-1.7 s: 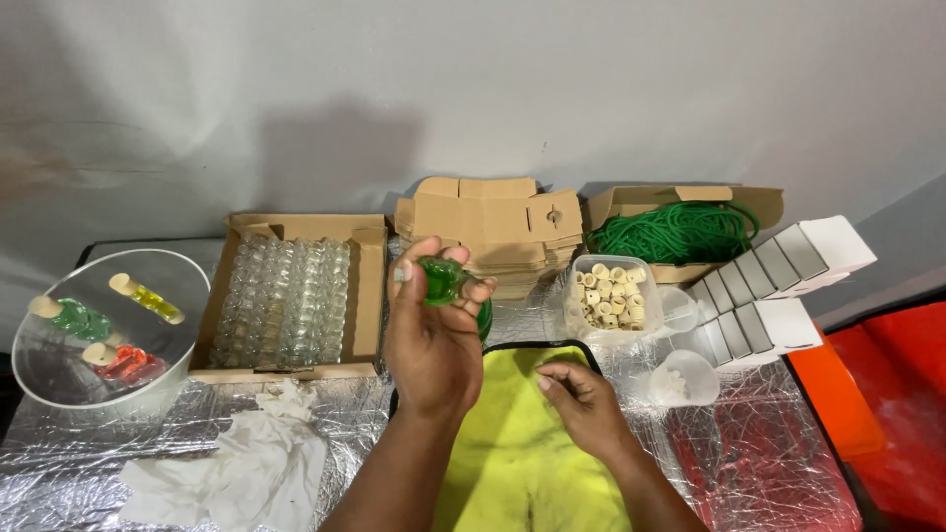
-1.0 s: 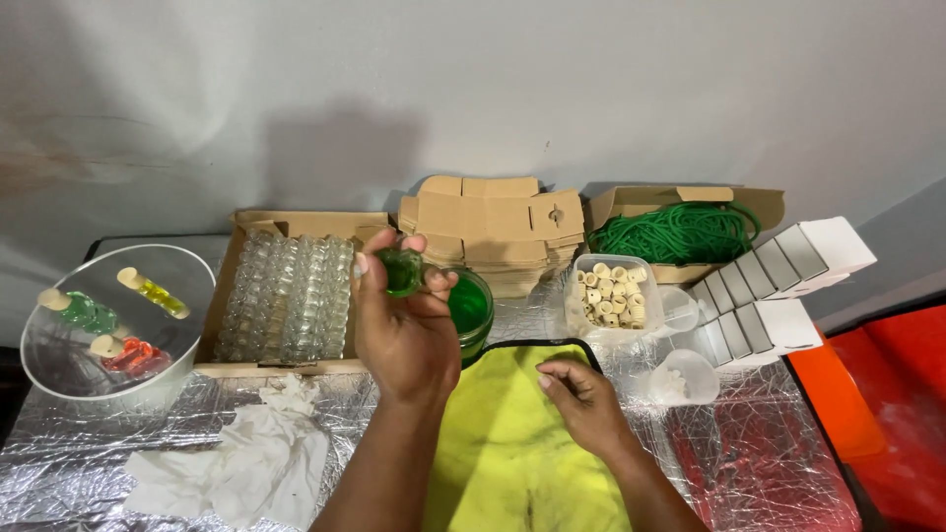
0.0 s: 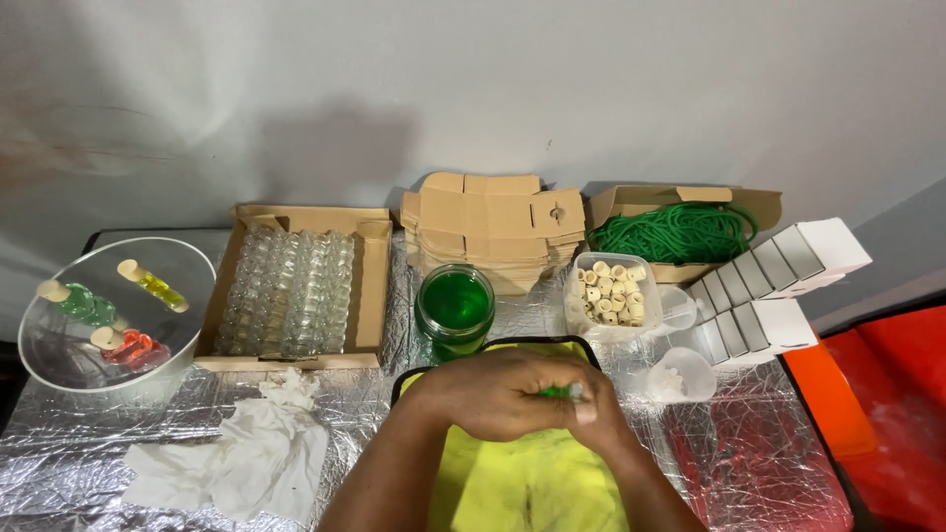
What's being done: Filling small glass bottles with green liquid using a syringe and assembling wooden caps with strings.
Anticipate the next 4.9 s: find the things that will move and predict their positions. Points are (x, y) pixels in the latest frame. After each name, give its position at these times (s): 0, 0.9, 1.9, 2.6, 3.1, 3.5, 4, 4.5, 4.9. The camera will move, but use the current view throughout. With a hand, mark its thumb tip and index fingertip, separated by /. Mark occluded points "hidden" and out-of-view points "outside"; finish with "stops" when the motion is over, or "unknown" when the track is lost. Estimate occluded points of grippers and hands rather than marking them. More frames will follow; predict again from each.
small glass bottle of green liquid: (556, 392) (495, 284) (510, 302) (546, 312) (456, 269) (578, 400) (484, 282) (420, 260) (580, 357)
left hand: (589, 410)/(597, 414) (477, 270)/(507, 262) (508, 276)/(539, 286) (546, 290)/(567, 305) (428, 256)/(457, 242) (609, 423)/(612, 423) (471, 259)/(493, 261) (384, 246)/(412, 230) (609, 363)/(615, 372)
right hand: (547, 385)/(539, 363) (542, 377)/(534, 368) (543, 378)/(535, 367) (542, 376)/(535, 372) (543, 377)/(536, 365) (549, 376)/(545, 383) (542, 377)/(535, 366) (543, 378)/(536, 366) (547, 374)/(541, 359)

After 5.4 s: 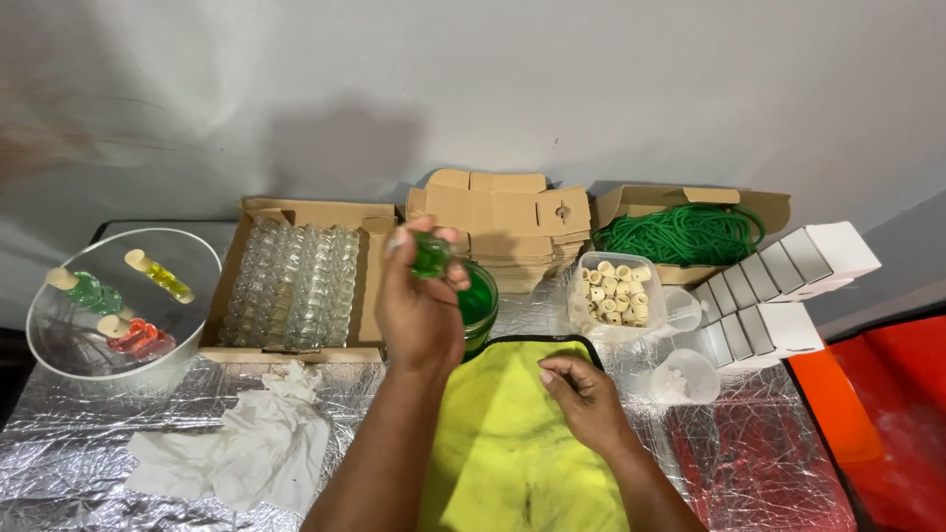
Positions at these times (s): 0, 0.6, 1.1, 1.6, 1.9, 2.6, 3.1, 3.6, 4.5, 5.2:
small glass bottle of green liquid: (429, 257) (432, 254) (550, 326) (566, 380) (481, 271) (488, 271) (552, 391) (546, 334) (573, 389) (566, 385)
left hand: (405, 237)/(429, 228) (399, 240)/(429, 224) (552, 313)/(576, 331) (597, 391)/(601, 407) (458, 247)/(488, 246) (469, 248)/(496, 248) (577, 413)/(587, 415) (567, 339)/(576, 358) (608, 403)/(607, 407) (598, 400)/(604, 403)
right hand: (544, 378)/(539, 366) (546, 377)/(539, 365) (544, 376)/(535, 363) (556, 388)/(557, 396) (545, 378)/(539, 367) (543, 377)/(536, 365) (540, 384)/(537, 366) (542, 376)/(537, 371) (547, 377)/(537, 385) (551, 382)/(541, 381)

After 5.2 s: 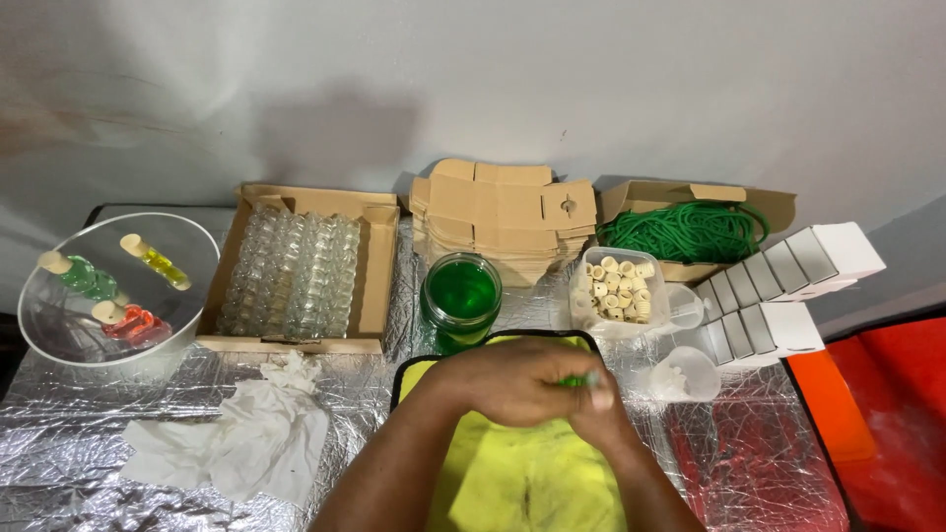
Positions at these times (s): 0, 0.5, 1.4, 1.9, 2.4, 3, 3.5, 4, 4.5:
small glass bottle of green liquid: (573, 381) (561, 338) (561, 336) (570, 386) (527, 291) (522, 280) (520, 276) (578, 320) hidden
left hand: (607, 397)/(611, 400) (593, 346)/(593, 367) (588, 340)/(601, 348) (597, 403)/(607, 405) (523, 255)/(554, 276) (505, 248)/(547, 264) (495, 247)/(542, 258) (568, 296)/(602, 311) (611, 404)/(600, 417)
right hand: (552, 377)/(543, 376) (548, 369)/(557, 388) (548, 370)/(548, 382) (552, 378)/(546, 360) (546, 373)/(540, 363) (545, 374)/(539, 362) (544, 373)/(537, 361) (545, 372)/(537, 367) (549, 374)/(557, 346)

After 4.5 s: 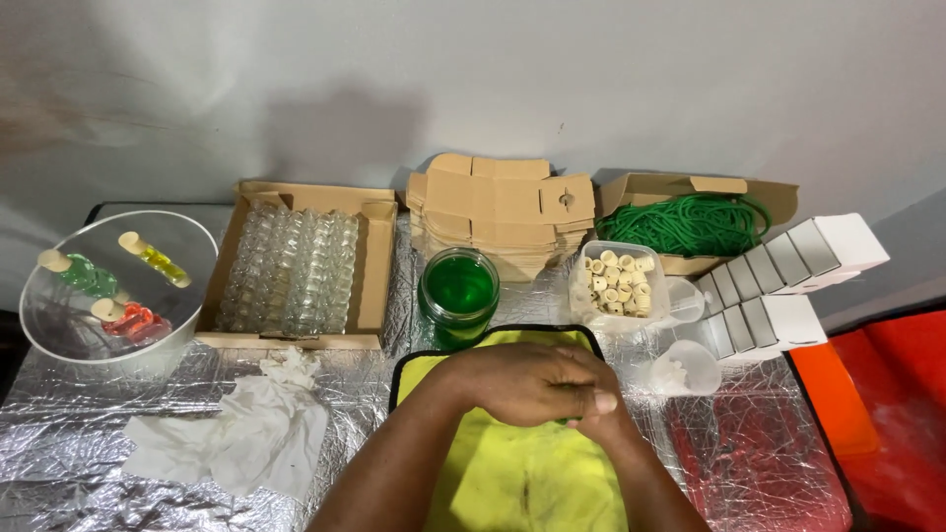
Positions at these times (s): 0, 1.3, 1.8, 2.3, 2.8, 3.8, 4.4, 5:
small glass bottle of green liquid: hidden (532, 343) (527, 360) (537, 354) stops
wooden bottle cap: hidden hidden hidden hidden hidden (616, 303) (568, 415) (586, 446)
left hand: (609, 399)/(599, 411) (571, 359)/(567, 340) (542, 378)/(551, 332) (543, 372)/(542, 346) (542, 378)/(541, 332) (557, 383)/(556, 347) (575, 418)/(573, 414) (592, 462)/(597, 446)
right hand: (549, 369)/(557, 341) (573, 350)/(556, 338) (550, 366)/(546, 350) (559, 359)/(557, 347) (644, 303)/(636, 290) (631, 325)/(616, 297) (572, 434)/(548, 392) (672, 232)/(660, 230)

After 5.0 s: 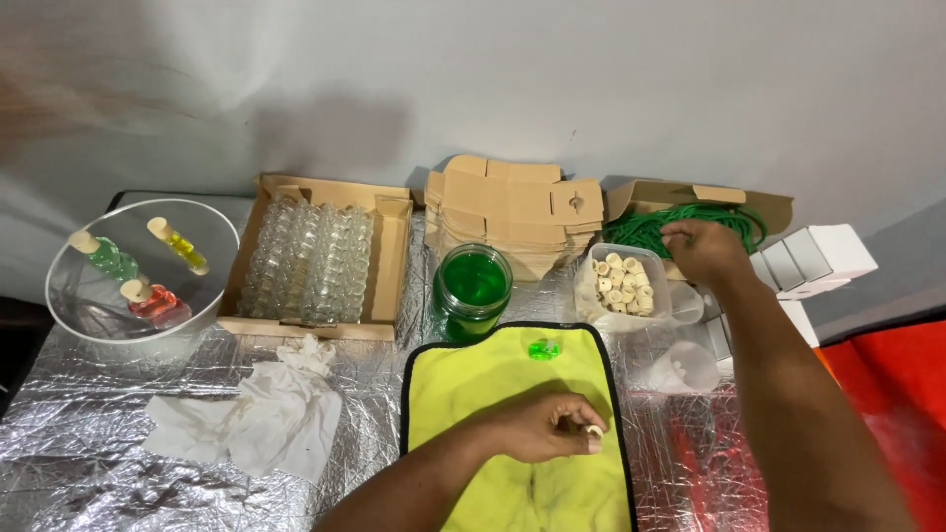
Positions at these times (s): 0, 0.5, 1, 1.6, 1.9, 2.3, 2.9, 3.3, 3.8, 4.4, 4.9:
wooden bottle cap: (593, 433) (591, 428) (591, 428) (593, 427) (594, 429) (593, 430) (587, 431) (582, 396) (562, 367) (555, 362) (555, 345)
green string: hidden hidden hidden (685, 228) (717, 217) (780, 217) (733, 371) (623, 468) (577, 446) (593, 449) (586, 443)
left hand: (599, 446)/(602, 434) (598, 440)/(602, 429) (598, 441)/(601, 428) (599, 440)/(602, 429) (599, 441)/(601, 431) (599, 444)/(602, 431) (584, 425)/(597, 429) (575, 395)/(592, 388) (554, 369)/(572, 357) (555, 362)/(572, 346) (548, 352)/(562, 327)
right hand: (675, 236)/(662, 234) (664, 238)/(662, 232) (666, 235)/(660, 235) (694, 210)/(692, 207) (741, 186)/(734, 167) (888, 166)/(883, 144) outside (694, 362)/(679, 349) (566, 387)/(565, 361) (606, 344)/(596, 329) (591, 353)/(591, 327)

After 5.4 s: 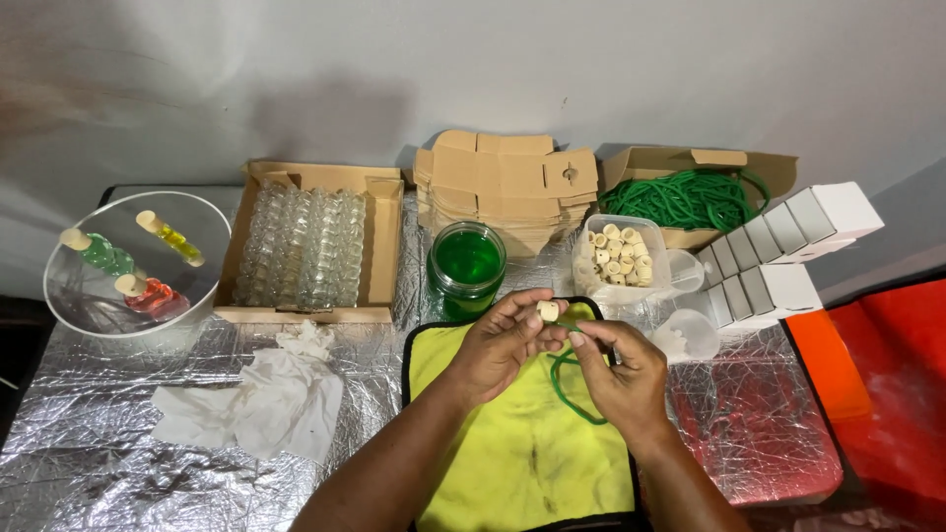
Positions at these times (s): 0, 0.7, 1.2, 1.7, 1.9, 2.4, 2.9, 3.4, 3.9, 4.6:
wooden bottle cap: (547, 310) (552, 313) (554, 316) (560, 321) (561, 321) (560, 321) (566, 330) (567, 332) (566, 334) (563, 340)
left hand: (536, 316)/(550, 292) (538, 314)/(557, 293) (543, 318)/(556, 300) (551, 324)/(562, 305) (552, 325)/(564, 307) (553, 326)/(562, 308) (563, 338)/(567, 314) (557, 330)/(563, 318) (552, 325)/(558, 327) (551, 329)/(550, 338)
right hand: (569, 332)/(573, 326) (579, 329)/(577, 327) (581, 330)/(576, 331) (578, 332)/(573, 330) (577, 332)/(573, 328) (575, 329)/(569, 322) (568, 337)/(567, 314) (569, 342)/(563, 318) (566, 345)/(562, 322) (566, 353)/(562, 331)

